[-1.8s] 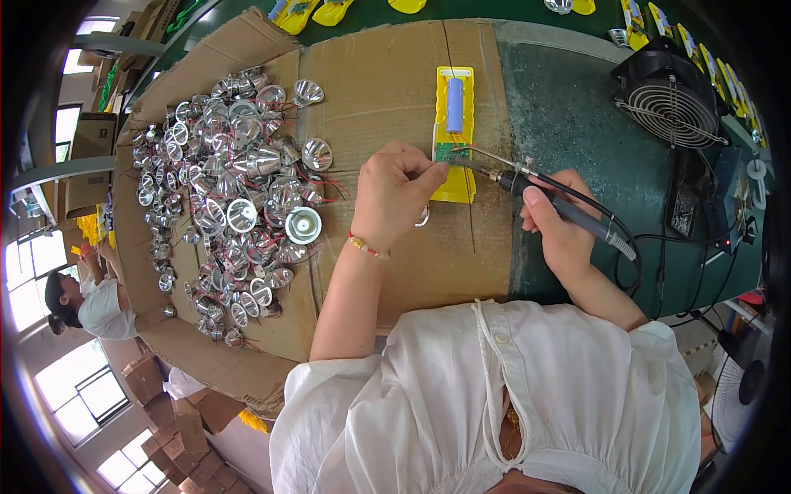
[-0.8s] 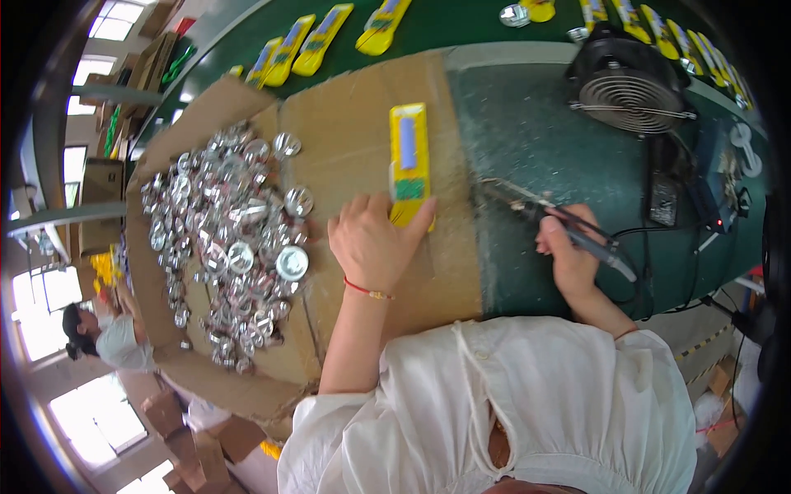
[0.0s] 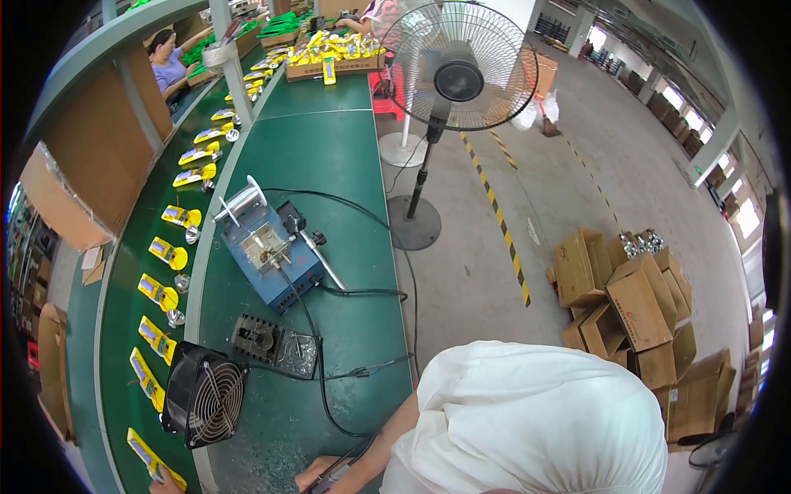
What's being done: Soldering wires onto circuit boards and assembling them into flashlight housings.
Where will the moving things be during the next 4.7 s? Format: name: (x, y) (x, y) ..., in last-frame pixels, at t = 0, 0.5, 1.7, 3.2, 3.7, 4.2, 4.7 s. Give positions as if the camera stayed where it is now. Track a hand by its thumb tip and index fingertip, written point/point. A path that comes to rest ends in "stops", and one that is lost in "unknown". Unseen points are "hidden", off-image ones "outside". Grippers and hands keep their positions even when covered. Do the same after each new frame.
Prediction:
soldering iron with solder feed tube: (329, 475) (331, 470) (321, 472) (322, 462) (315, 453) (316, 452) (366, 479)
yellow flashlight housing with battery and board: (154, 459) (155, 441) stops
left hand: (163, 464)/(174, 491) (148, 462)/(138, 470) outside outside outside outside outside
right hand: outside outside outside (314, 481)/(314, 473) (303, 471)/(304, 464) (301, 468)/(301, 460) (359, 491)/(352, 485)

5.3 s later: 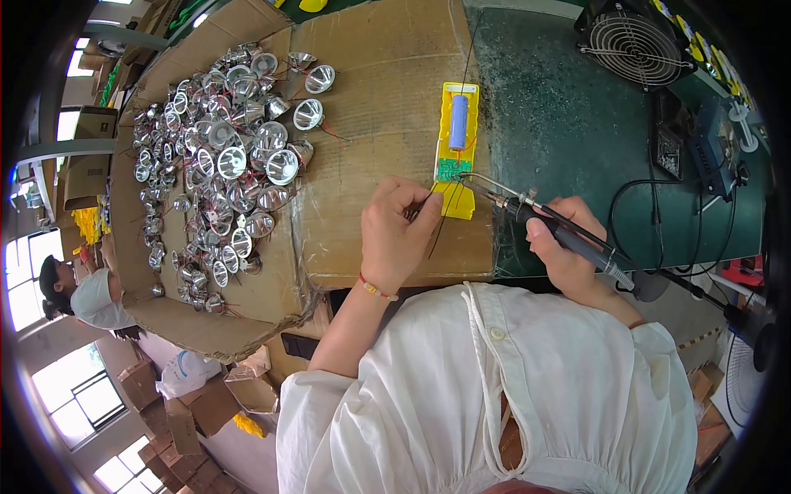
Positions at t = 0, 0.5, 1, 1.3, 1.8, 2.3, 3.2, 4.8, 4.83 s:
soldering iron with solder feed tube: (559, 231) (569, 225) (557, 217) (556, 214) (582, 205) (593, 187) (595, 176) (555, 183) (556, 183)
yellow flashlight housing with battery and board: (456, 149) (456, 149) (456, 149) (456, 149) (461, 139) outside stops
yellow flashlight housing with battery and board: hidden hidden hidden hidden hidden outside (438, 112) stops
silver reflector cup with wires: (413, 215) (411, 214) (430, 230) (432, 223) (440, 205) outside stops
silver reflector cup with wires: hidden hidden hidden hidden hidden hidden (265, 65) (414, 201) (413, 201)
left hand: (435, 196)/(429, 198) (433, 194)/(428, 196) (440, 181)/(432, 185) (441, 183)/(435, 186) (431, 183)/(428, 188) outside (289, 83)/(288, 70) (425, 142)/(415, 145) (424, 140)/(414, 144)
right hand: (530, 221)/(541, 212) (544, 217)/(550, 207) (530, 207)/(537, 200) (530, 203)/(536, 200) (562, 193)/(567, 186) (572, 170)/(577, 169) (581, 161)/(583, 160) (534, 169)/(540, 162) (535, 169)/(541, 162)

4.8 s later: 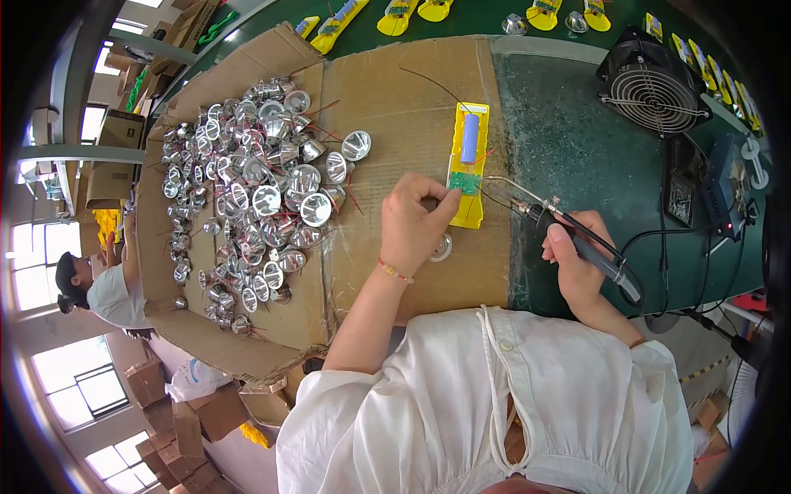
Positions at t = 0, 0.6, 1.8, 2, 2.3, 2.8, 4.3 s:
soldering iron with solder feed tube: (571, 240) (577, 242) (558, 229) (559, 228) (569, 229) (628, 211) (615, 212)
yellow flashlight housing with battery and board: (466, 164) (466, 164) (466, 164) (466, 164) (466, 164) (468, 164) (559, 17)
silver reflector cup with wires: (440, 248) (435, 239) (437, 241) (437, 240) (436, 240) (435, 241) (536, 32)
left hand: (453, 191)/(444, 193) (430, 215)/(428, 210) (447, 196)/(439, 200) (447, 196)/(440, 200) (447, 196)/(439, 201) (442, 198)/(435, 201) (387, 143)/(369, 149)
right hand: (554, 226)/(560, 218) (555, 231)/(563, 227) (533, 213)/(539, 212) (531, 214)/(538, 212) (545, 216)/(551, 212) (612, 205)/(618, 198) (600, 197)/(602, 198)

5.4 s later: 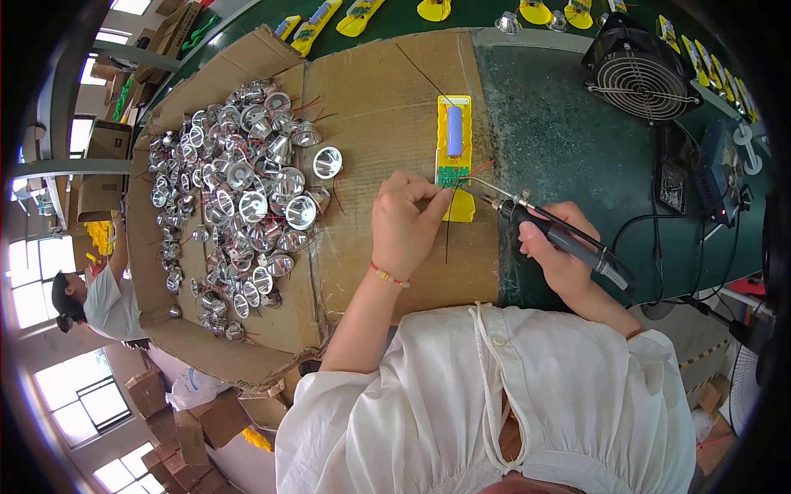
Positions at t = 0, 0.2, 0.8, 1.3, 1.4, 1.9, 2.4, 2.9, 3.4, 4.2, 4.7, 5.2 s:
soldering iron with solder feed tube: (554, 232) (553, 232) (565, 231) (551, 221) (551, 222) (576, 221) (594, 212) (586, 212) (594, 206) (552, 236) (553, 230) (543, 224)
yellow flashlight housing with battery and board: (454, 158) (454, 158) (454, 158) (454, 158) (454, 158) (454, 158) (503, 48) outside outside outside hidden hidden
silver reflector cup with wires: hidden hidden (427, 235) hidden hidden hidden (489, 98) (510, 11) stops
right hand: (525, 224)/(535, 215) (525, 225)/(534, 217) (536, 221)/(545, 214) (524, 210)/(531, 205) (524, 209)/(531, 205) (552, 209)/(556, 203) (569, 195)/(574, 193) (563, 196)/(568, 194) (571, 186)/(573, 187) (525, 225)/(535, 217) (525, 220)/(535, 213) (515, 212)/(524, 209)

